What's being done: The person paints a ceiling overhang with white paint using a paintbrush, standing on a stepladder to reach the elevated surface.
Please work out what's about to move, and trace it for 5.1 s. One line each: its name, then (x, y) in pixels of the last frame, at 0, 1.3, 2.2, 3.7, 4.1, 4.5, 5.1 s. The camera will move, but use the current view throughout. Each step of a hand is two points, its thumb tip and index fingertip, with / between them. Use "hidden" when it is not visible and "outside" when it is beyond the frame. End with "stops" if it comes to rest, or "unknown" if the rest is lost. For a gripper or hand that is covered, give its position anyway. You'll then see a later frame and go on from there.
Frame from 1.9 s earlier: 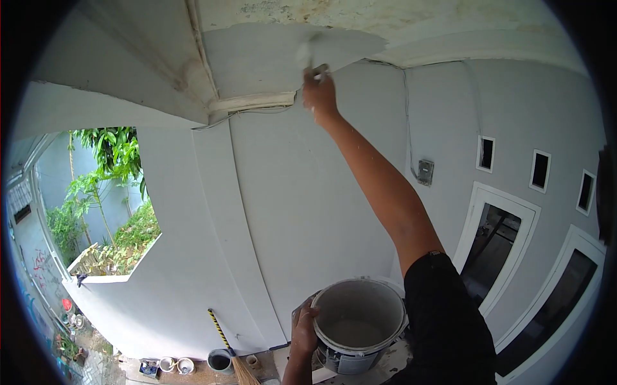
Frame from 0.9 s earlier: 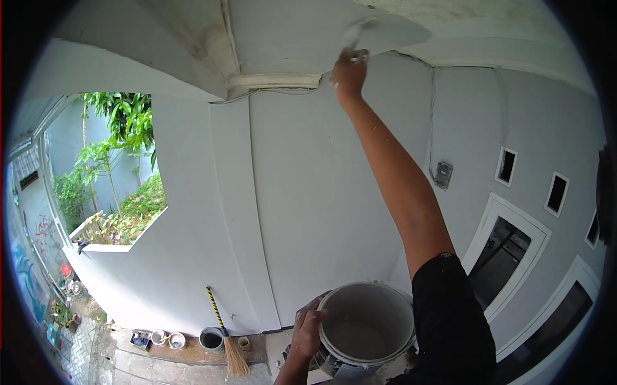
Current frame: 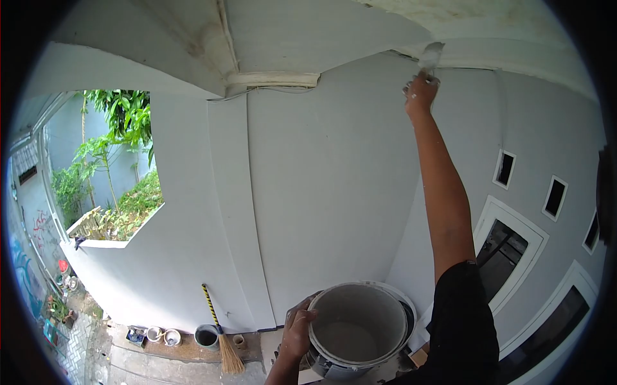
black and white paint bucket: (358, 329) (341, 341) (348, 344) (394, 358) (394, 350) (405, 345) (414, 359)
paintbrush with orange-tipped handle: (428, 64) hidden (388, 311) (395, 324) (420, 319) (418, 321) (388, 349)
left hand: (316, 312)/(313, 311) (303, 307)/(313, 298) (331, 345)/(303, 317) (375, 384)/(342, 359) (371, 368)/(347, 353) (383, 360)/(364, 339) (405, 384)/(376, 366)
right hand: (423, 68)/(422, 74) (417, 243)/(409, 228) (423, 300)/(415, 283) (415, 318)/(413, 289) (435, 308)/(444, 290) (446, 311)/(444, 297) (406, 354)/(399, 348)

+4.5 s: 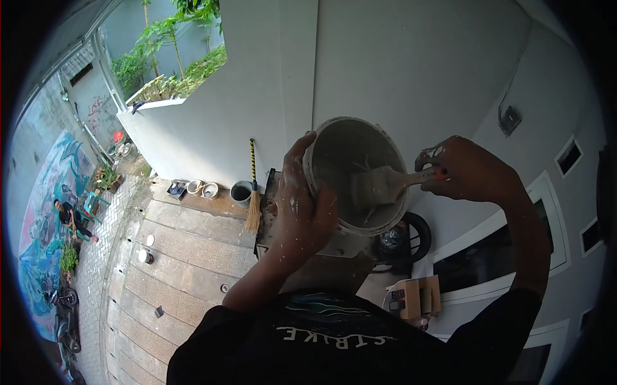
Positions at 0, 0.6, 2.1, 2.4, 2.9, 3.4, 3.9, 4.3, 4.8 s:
black and white paint bucket: (355, 177) (353, 196) (310, 23) outside outside outside outside outside outside
paintbrush with orange-tipped handle: (395, 182) (351, 196) outside outside hidden hidden hidden hidden hidden
left hand: (325, 181)/(310, 137) (328, 223)/(306, 171) outside outside outside outside outside outside outside
right hand: (429, 189)/(435, 173) (367, 215)/(363, 204) outside outside unknown

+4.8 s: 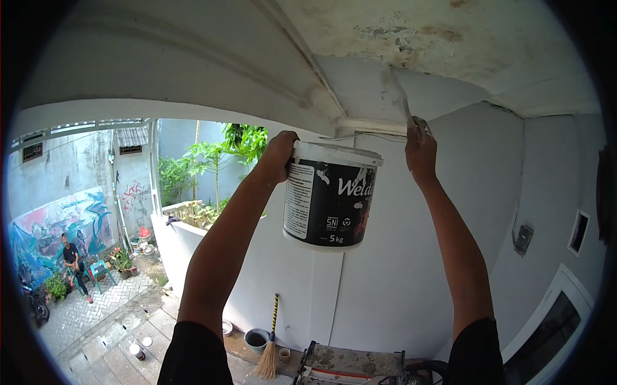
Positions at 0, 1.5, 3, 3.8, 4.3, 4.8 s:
black and white paint bucket: (329, 196) (349, 240) (347, 239) (353, 236) stops
paintbrush with orange-tipped handle: (399, 97) (417, 52) (420, 33) (443, 37) (440, 43) (446, 37)
left hand: (296, 136)/(303, 141) (309, 195)/(305, 197) (304, 200)/(306, 197) stops
right hand: (407, 120)/(406, 116) (406, 68)/(409, 68) (429, 46)/(429, 45) (437, 45)/(442, 43) (427, 50)/(427, 51) (430, 44)/(429, 45)

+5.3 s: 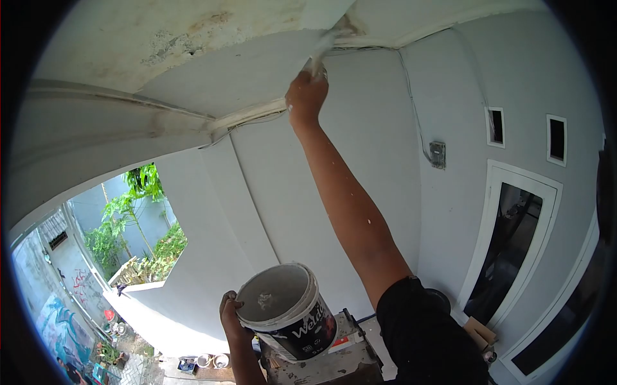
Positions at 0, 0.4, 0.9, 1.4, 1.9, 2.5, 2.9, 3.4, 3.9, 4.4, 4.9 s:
paintbrush with orange-tipped handle: (321, 52) (286, 69) (162, 121) (339, 56) (153, 113) (211, 67) (238, 54) (191, 80) (322, 83) (345, 260) (301, 314)
left hand: (238, 304)/(237, 298) (238, 305)/(237, 299) (239, 305)/(238, 299) (240, 304)/(238, 298) (239, 305)/(241, 302) (239, 307)/(239, 303) (240, 305)/(239, 301) (240, 307)/(240, 304) (240, 307)/(239, 304) (257, 320)/(249, 311) (273, 333)/(255, 316)
right hand: (294, 71)/(298, 67) (271, 95)/(280, 81) (180, 132)/(183, 116) (314, 77)/(317, 70) (172, 134)/(171, 118) (204, 93)/(215, 78) (252, 75)/(254, 66) (187, 109)/(198, 94) (321, 104)/(325, 102) (375, 250)/(369, 234) (326, 316)/(314, 312)

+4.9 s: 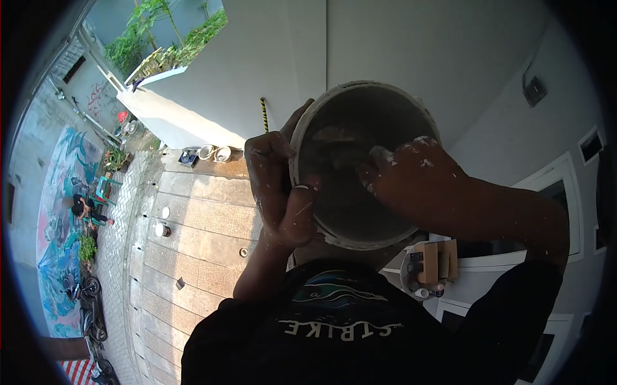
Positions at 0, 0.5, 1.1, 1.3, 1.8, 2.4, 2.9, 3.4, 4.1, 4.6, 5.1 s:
black and white paint bucket: (364, 165) (365, 167) (378, 151) (377, 141) outside hidden (254, 19) (279, 125) (265, 158) (266, 163) (275, 170)
paintbrush with orange-tipped handle: (359, 162) (403, 150) (424, 160) (425, 156) hidden hidden hidden hidden hidden hidden hidden
left hand: (308, 185)/(288, 145) (312, 193)/(301, 141) (331, 160)/(328, 126) (320, 142)/(316, 114) unknown
right hand: (395, 186)/(381, 169) (448, 146)/(448, 137) (475, 174)/(469, 163) (465, 181)/(466, 159) unknown

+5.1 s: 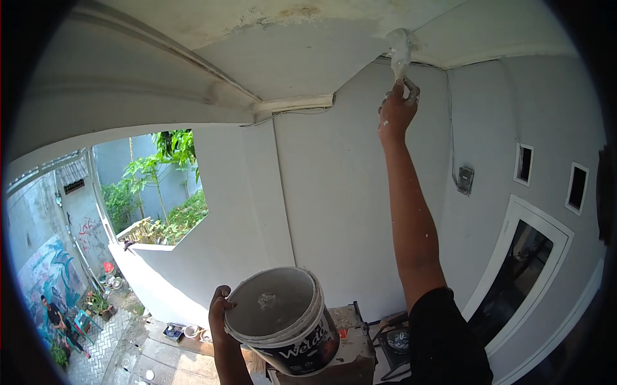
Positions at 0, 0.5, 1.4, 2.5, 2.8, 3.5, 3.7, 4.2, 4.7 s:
black and white paint bucket: (282, 321) (284, 319) (283, 324) (284, 326) (286, 327) (284, 332) (287, 325) (288, 319) (290, 300)
paintbrush with orange-tipped handle: (400, 58) (273, 50) (347, 25) (363, 15) (366, 13) (363, 46) (327, 40) (342, 68) (327, 282)
left hand: (227, 303)/(226, 296) (227, 301)/(226, 295) (229, 304)/(226, 296) (229, 305)/(227, 296) (231, 306)/(228, 297) (230, 311)/(227, 300) (234, 309)/(230, 299) (237, 311)/(232, 302) (251, 304)/(241, 293)
right hand: (390, 78)/(390, 77) (293, 62)/(295, 60) (335, 37)/(343, 37) (350, 25)/(354, 32) (350, 26)/(352, 29) (342, 55)/(353, 55) (329, 55)/(341, 50) (343, 90)/(349, 84) (364, 284)/(356, 268)

